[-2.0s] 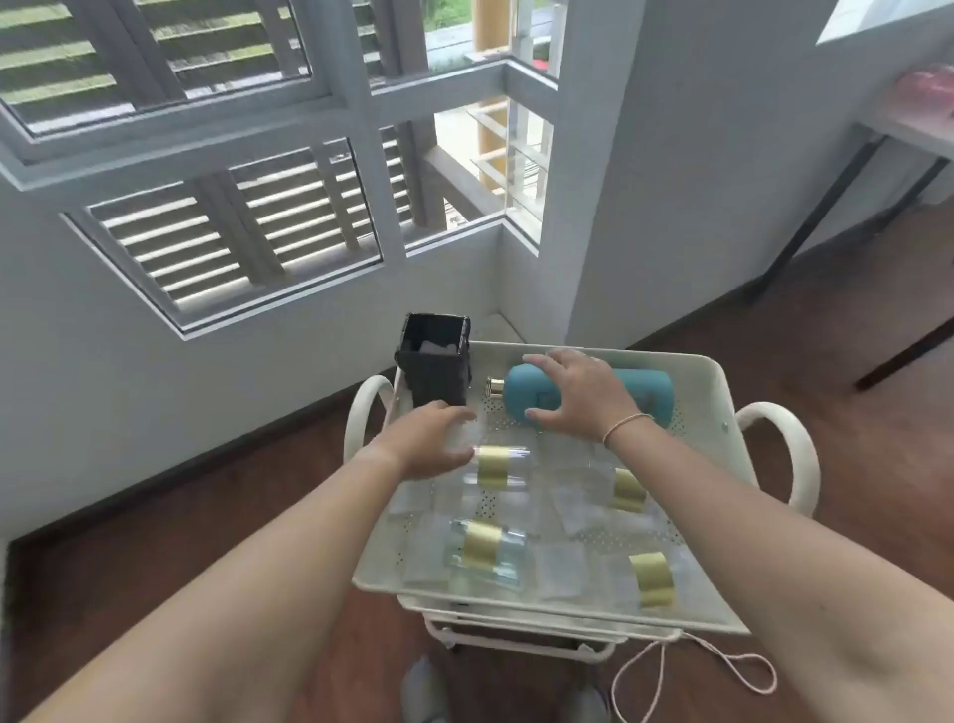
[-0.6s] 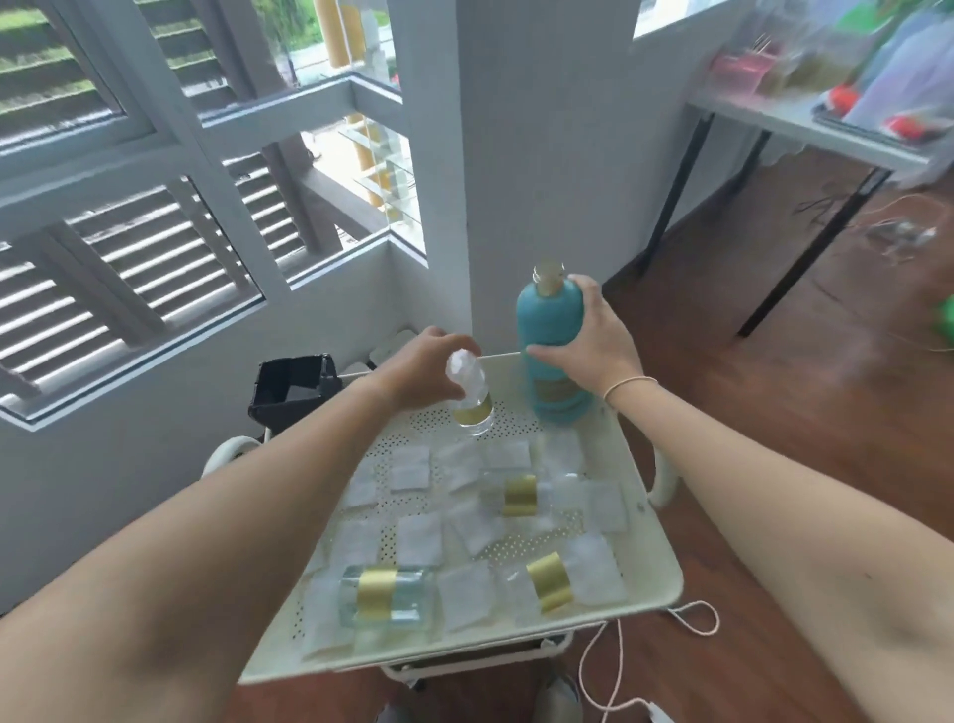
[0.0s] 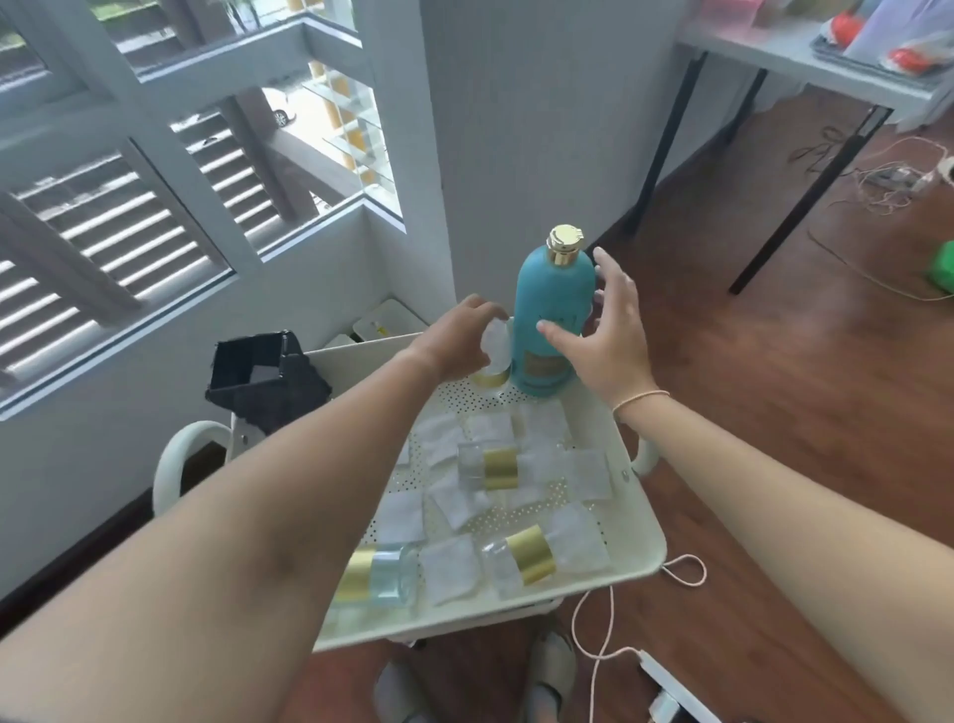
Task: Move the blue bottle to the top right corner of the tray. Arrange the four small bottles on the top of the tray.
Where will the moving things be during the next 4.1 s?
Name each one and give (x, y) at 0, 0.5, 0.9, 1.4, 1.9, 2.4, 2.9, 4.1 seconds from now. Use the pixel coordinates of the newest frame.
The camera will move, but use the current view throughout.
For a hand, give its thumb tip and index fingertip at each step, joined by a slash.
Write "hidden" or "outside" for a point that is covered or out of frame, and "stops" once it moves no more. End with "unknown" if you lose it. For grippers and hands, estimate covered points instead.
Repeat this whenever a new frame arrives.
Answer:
small clear bottle with gold band: (492, 355) (456, 372) stops
small clear bottle with gold band: (510, 467) (510, 465) (461, 446) (422, 374) (425, 370) (409, 374) stops
small greenish bottle with gold band: (370, 575) (370, 575) (370, 575) (370, 569) (368, 556) (367, 415) (389, 376) hidden
small clear bottle with gold band: (540, 552) (540, 552) (540, 552) (540, 552) (540, 552) (540, 552) (539, 552) (351, 389)
left hand: (487, 356)/(506, 313) (413, 404)/(417, 363) (325, 576)/(343, 522) (372, 595)/(399, 523) (348, 591)/(366, 531) (350, 432)/(364, 383) (376, 383)/(403, 343) (298, 377)/(301, 306)
right hand: (543, 323)/(592, 255) (520, 491)/(516, 433) (467, 454)/(452, 405) (429, 373)/(397, 341) (439, 355)/(409, 325) (467, 408)/(452, 389) (570, 565)/(551, 508) (357, 386)/(318, 340)

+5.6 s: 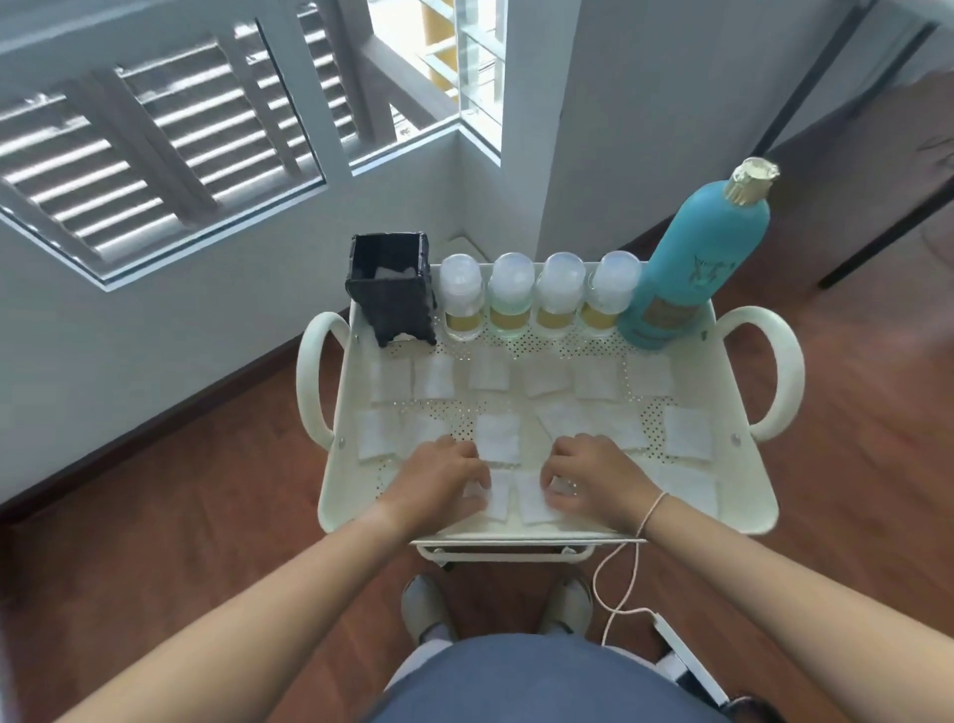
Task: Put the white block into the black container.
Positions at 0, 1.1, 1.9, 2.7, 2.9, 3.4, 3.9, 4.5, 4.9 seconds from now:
white square cotton pad: (422, 432) (422, 432) (422, 432) (422, 432) (422, 432) (422, 432) (422, 432) (394, 434) (382, 415)
white square cotton pad: (496, 437) (508, 443) (459, 335) (407, 274) (408, 274) hidden hidden hidden hidden
white square cotton pad: (562, 420) (558, 428) (515, 353) (489, 319) (485, 313) (385, 257) (377, 275) hidden hidden
white square cotton pad: (489, 495) (505, 435) (456, 327) (403, 268) (405, 267) hidden hidden hidden hidden
white square cotton pad: (540, 496) (564, 420) (515, 347) (489, 313) (486, 308) (385, 250) (378, 271) (392, 267) (392, 267)
left hand: (488, 493)/(491, 481) (509, 442)/(507, 432) (458, 332)/(445, 333) (402, 269)/(401, 267) (404, 277)/(404, 275) (368, 287)/(374, 224) stops
right hand: (553, 491)/(549, 489) (569, 421)/(564, 415) (523, 357)/(531, 356) (493, 325)/(501, 324) (490, 320)/(496, 319) (382, 233)/(391, 241) (378, 265)/(380, 265) (377, 430)/(379, 421) (370, 412)/(373, 414)

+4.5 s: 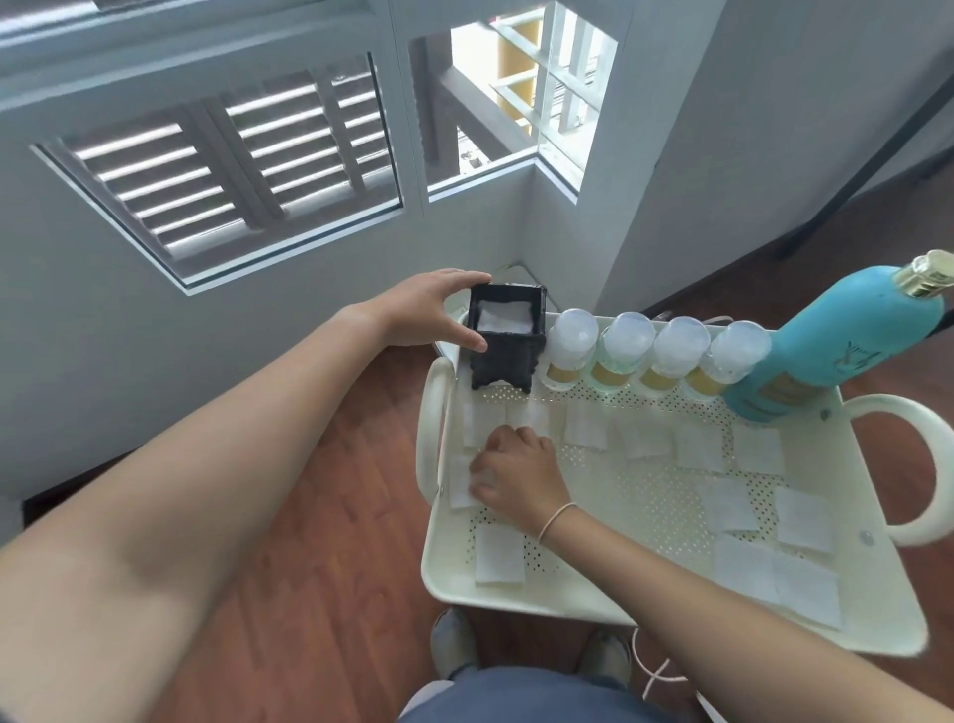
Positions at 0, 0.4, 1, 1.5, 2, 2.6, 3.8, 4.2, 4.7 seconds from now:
white square cotton pad: (529, 417) (529, 417) (529, 417) (529, 417) (529, 417) (538, 432) (543, 362) (509, 312) (497, 322)
white square cotton pad: (464, 480) (464, 480) (505, 489) (524, 490) (594, 497) (614, 504) (608, 409) (587, 363) (523, 297)
white square cotton pad: (489, 484) (480, 465) (511, 483) (529, 485) (601, 492) (622, 499) (618, 404) (596, 356) (528, 289)
white square cotton pad: (499, 553) (499, 553) (499, 553) (499, 553) (510, 550) (544, 422) (554, 357) (515, 304) (496, 315)
left hand: (487, 343)/(491, 274) (488, 341)/(493, 273) (486, 346)/(487, 261) (523, 543)/(522, 535) (490, 531)/(490, 537) (533, 414)/(524, 426) (555, 353)/(540, 355) (522, 291)/(510, 293) (496, 302)/(497, 286)
right hand: (473, 479)/(472, 468) (470, 460)/(470, 462) (508, 492)/(515, 489) (530, 493)/(538, 492) (599, 499)/(610, 502) (624, 510)/(635, 511) (620, 412)/(632, 414) (602, 356)/(613, 357) (534, 286)/(544, 292)

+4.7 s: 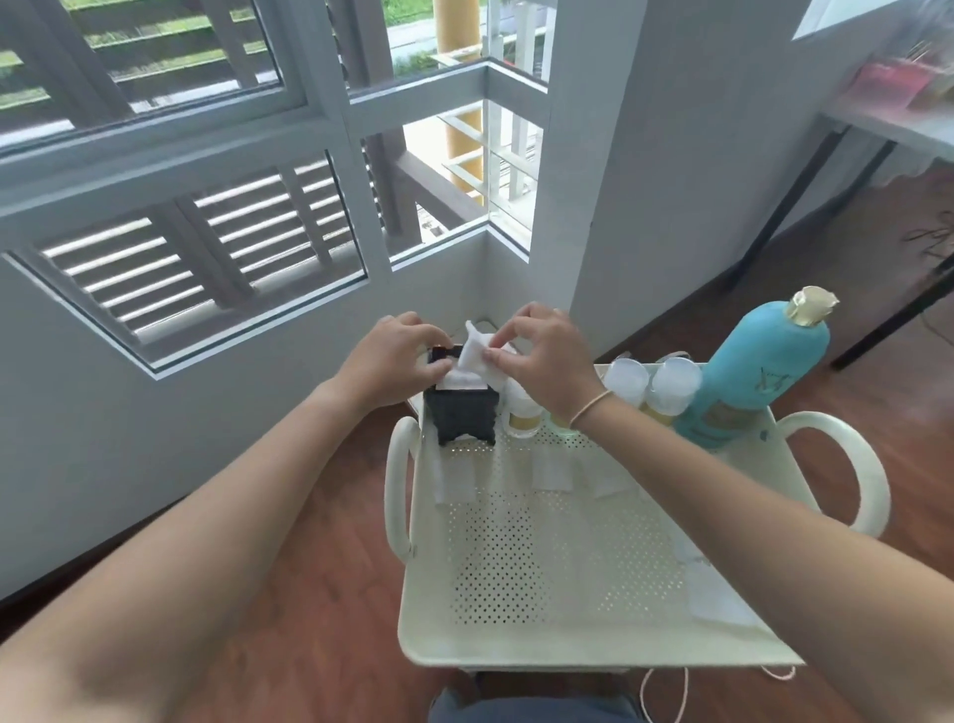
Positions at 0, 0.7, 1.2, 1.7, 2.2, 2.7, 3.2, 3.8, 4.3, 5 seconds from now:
white square cotton pad: (453, 479) (453, 479) (453, 479) (450, 473) (591, 474) (604, 468) (606, 474) (738, 470) (743, 484) (671, 447)
white square cotton pad: (552, 470) (552, 470) (552, 470) (552, 470) (552, 470) (552, 470) (564, 469) (719, 558) (730, 581) (607, 471)
white square cotton pad: (607, 477) (607, 477) (607, 477) (607, 477) (607, 477) (605, 477) (607, 481) (737, 478) (743, 491) (670, 456)
white square cotton pad: (475, 355) (450, 367) hidden hidden hidden hidden hidden hidden hidden hidden
white square cotton pad: (477, 347) (451, 362) (462, 370) stops
white square cotton pad: (714, 593) (714, 593) (714, 593) (714, 593) (714, 593) (714, 593) (714, 593) (714, 593) (730, 596) (606, 480)
left hand: (452, 361)/(452, 346) (445, 391)/(442, 330) (442, 399)/(440, 339) (442, 399)/(442, 340) (503, 407)/(505, 378) (556, 469)/(554, 450) (559, 464)/(553, 467) (723, 561)/(714, 555) (734, 589)/(717, 583) (609, 479)/(594, 475)
right hand: (482, 345)/(492, 349) (462, 350)/(465, 364) (465, 475)/(465, 472) (458, 471)/(456, 476) (593, 482)/(598, 481) (607, 468)/(605, 464) (608, 465)/(606, 464) (749, 474)/(752, 473) (753, 485)/(754, 483) (679, 444)/(682, 444)

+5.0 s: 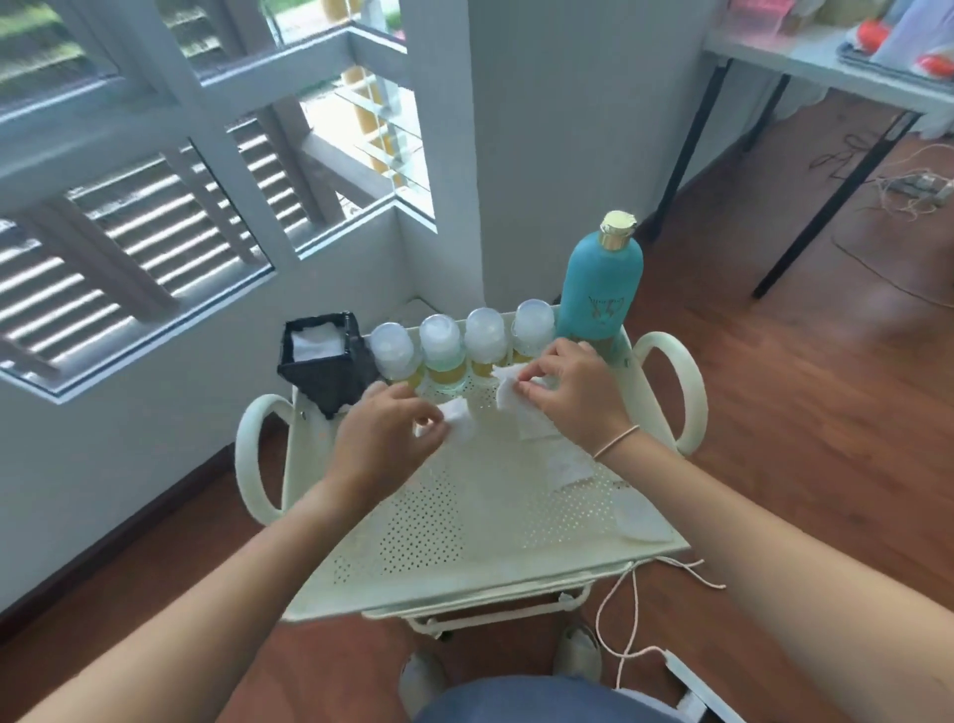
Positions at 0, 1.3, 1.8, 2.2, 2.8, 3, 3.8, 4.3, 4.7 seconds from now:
white square cotton pad: (511, 383) (307, 335) (312, 345) stops
white square cotton pad: (510, 392) (287, 337) (295, 348) hidden hidden hidden hidden hidden hidden
white square cotton pad: (568, 464) (568, 464) (568, 464) (568, 464) (568, 464) (571, 461) (468, 481) (463, 481) (452, 467)
white square cotton pad: (641, 516) hidden hidden hidden hidden hidden (531, 514) (527, 513) (526, 491)
left hand: (451, 422)/(441, 421) (299, 361)/(300, 312) (307, 371)/(303, 312) (333, 361)/(326, 300) (527, 464)/(540, 428) (554, 500)/(569, 454) (457, 509)/(471, 471) (455, 487)/(450, 484) (445, 479)/(440, 477)
right hand: (516, 379)/(523, 380) (303, 317)/(311, 320) (310, 338)/(323, 336) (384, 341)/(385, 342) (619, 480)/(603, 458) (638, 490)/(613, 465) (532, 485)/(515, 466) (525, 507)/(523, 501) (522, 495)/(529, 495)

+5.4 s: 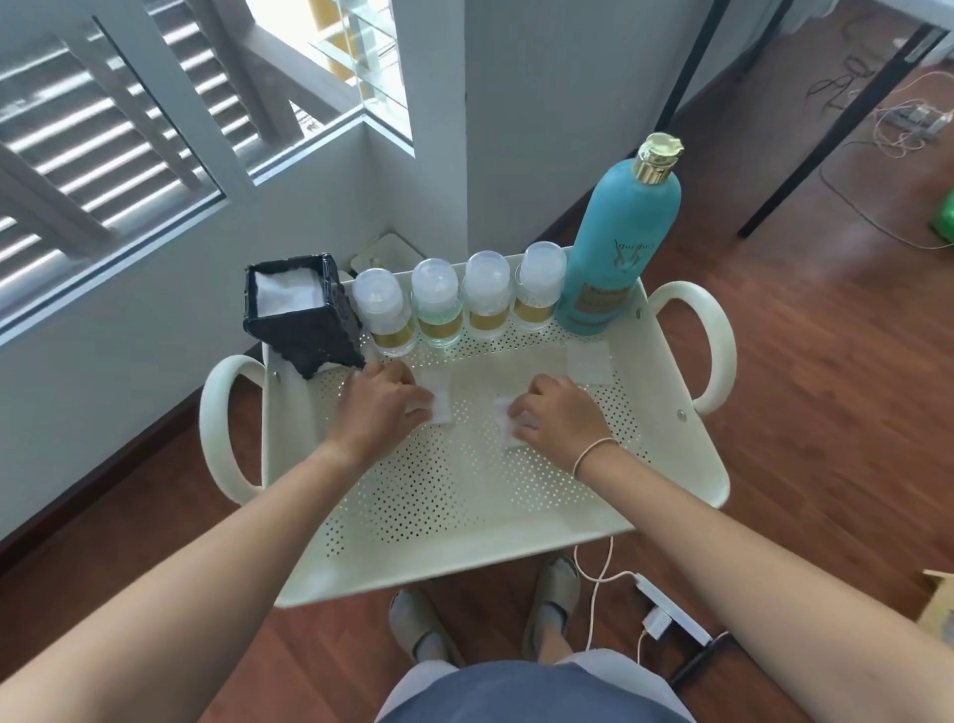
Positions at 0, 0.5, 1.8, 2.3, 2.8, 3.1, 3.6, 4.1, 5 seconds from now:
white square cotton pad: (434, 400) (430, 387) (293, 290) hidden hidden hidden hidden hidden hidden
white square cotton pad: (589, 361) (589, 361) (589, 361) (589, 361) (589, 361) (589, 361) (586, 357) (589, 360) (261, 294)
white square cotton pad: (429, 394) (425, 380) (281, 279) hidden hidden hidden hidden hidden hidden
white square cotton pad: (511, 422) (503, 412) (336, 287) (268, 295) (274, 301) hidden hidden hidden hidden
white square cotton pad: (514, 416) (505, 406) (336, 278) (267, 288) (273, 296) (289, 288) (289, 288) (289, 288) hidden
left hand: (430, 411)/(428, 395) (425, 389)/(418, 383) (282, 279)/(289, 277) (286, 332)/(268, 254) stops
right hand: (514, 421)/(512, 410) (512, 412)/(515, 413) (337, 281)/(345, 283) (266, 278)/(272, 277) (273, 295)/(267, 287) (332, 271)/(335, 269) (568, 362)/(564, 351) (578, 361)/(578, 360) (261, 280)/(272, 278)

